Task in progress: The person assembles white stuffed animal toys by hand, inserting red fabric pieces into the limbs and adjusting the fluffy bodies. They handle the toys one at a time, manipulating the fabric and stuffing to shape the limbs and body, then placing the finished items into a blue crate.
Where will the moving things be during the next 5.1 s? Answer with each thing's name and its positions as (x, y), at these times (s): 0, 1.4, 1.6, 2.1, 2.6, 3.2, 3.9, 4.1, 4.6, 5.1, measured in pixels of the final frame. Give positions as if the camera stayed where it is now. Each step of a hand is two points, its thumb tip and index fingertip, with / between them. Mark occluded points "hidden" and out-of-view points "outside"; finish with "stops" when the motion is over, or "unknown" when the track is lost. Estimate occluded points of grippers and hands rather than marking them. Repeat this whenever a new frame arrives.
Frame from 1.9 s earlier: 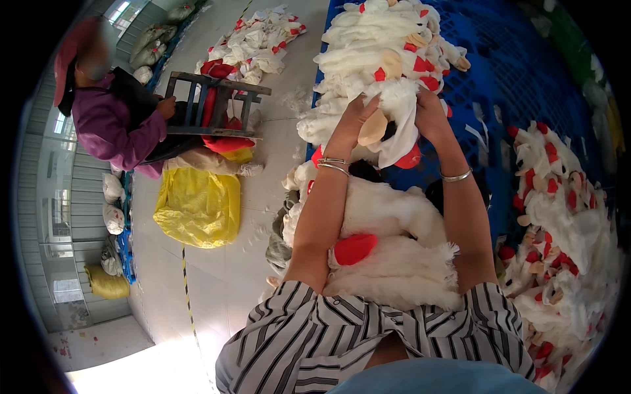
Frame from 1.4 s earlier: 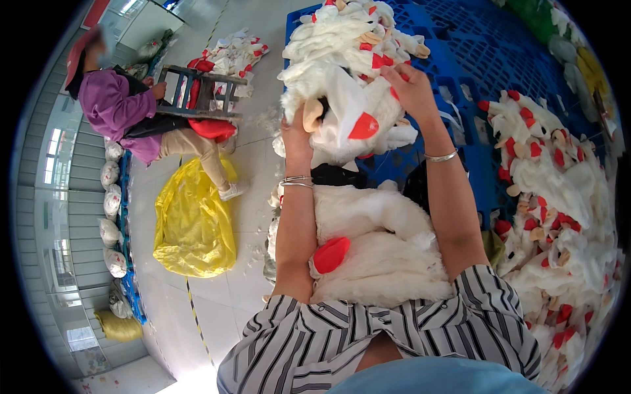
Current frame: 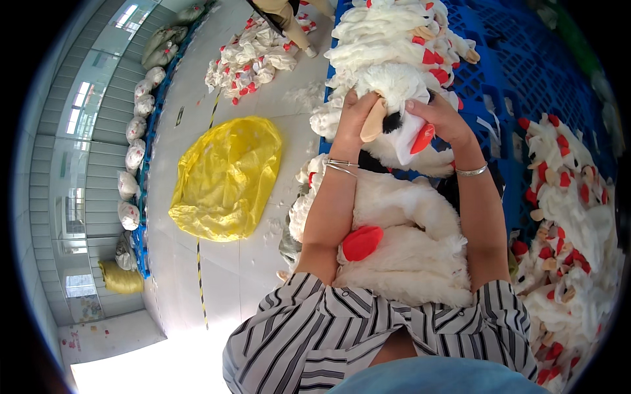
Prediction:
white plush lamb skin: (399, 113) (414, 110) (414, 118) (403, 127) (390, 106) (378, 126) (361, 112) (347, 118) (345, 109) (376, 119)
left hand: (377, 93)/(380, 84) (340, 92)/(351, 91) (360, 93)/(359, 88) (374, 95)/(374, 96) (357, 80)/(365, 86) (354, 77)/(368, 74) (369, 88)/(376, 85) (330, 82)/(338, 80) (308, 88)/(315, 86) (370, 94)/(370, 91)
right hand: (409, 99)/(398, 88) (464, 66)/(457, 64) (445, 70)/(439, 73) (414, 85)/(414, 87) (446, 70)/(436, 65) (403, 114)/(410, 111) (394, 110)/(396, 96) (404, 119)/(409, 101) (449, 76)/(437, 61) (413, 86)/(410, 86)

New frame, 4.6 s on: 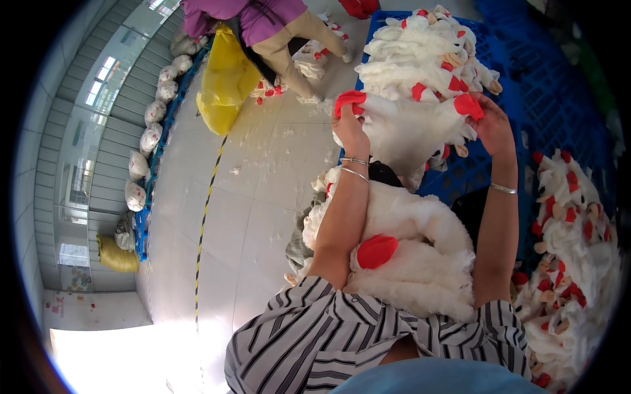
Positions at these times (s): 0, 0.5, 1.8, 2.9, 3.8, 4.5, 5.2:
white plush lamb skin: (409, 130) (422, 141) (595, 154) (584, 217) stops
white plush lamb skin: (419, 215) (419, 215) (419, 215) (405, 217) (432, 112) (409, 122) (405, 115)
left hand: (347, 100)/(354, 99) (405, 115)/(404, 113) (402, 108)/(407, 105) (406, 114)/(412, 117) (401, 119)/(403, 112) (389, 107)/(387, 97) (384, 105)/(391, 99)
right hand: (478, 108)/(469, 92) (445, 113)/(442, 113) (605, 197)/(601, 187) (402, 212)/(404, 209) (479, 70)/(470, 68) (436, 129)/(435, 132) (421, 150)/(411, 127)

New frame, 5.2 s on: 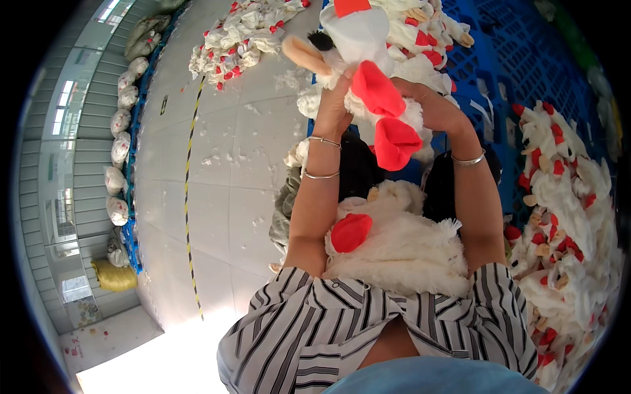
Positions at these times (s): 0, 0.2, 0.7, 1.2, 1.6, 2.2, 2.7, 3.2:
white plush lamb skin: (373, 79) (372, 81) (384, 114) (397, 129) (386, 109) (394, 103) (398, 123) (392, 116)
left hand: (347, 70)/(354, 62) (339, 68)/(345, 58) (347, 76)/(360, 71) (345, 65)/(375, 68) (306, 69)/(331, 58) (302, 77)/(301, 72) (391, 101)/(388, 90) (365, 80)/(370, 79)
right hand: (396, 115)/(381, 91) (391, 123)/(377, 101) (389, 86)/(374, 78) (384, 92)/(384, 85) (407, 80)/(410, 83) (469, 49)/(461, 41) (423, 61)/(411, 60) (399, 79)/(398, 69)

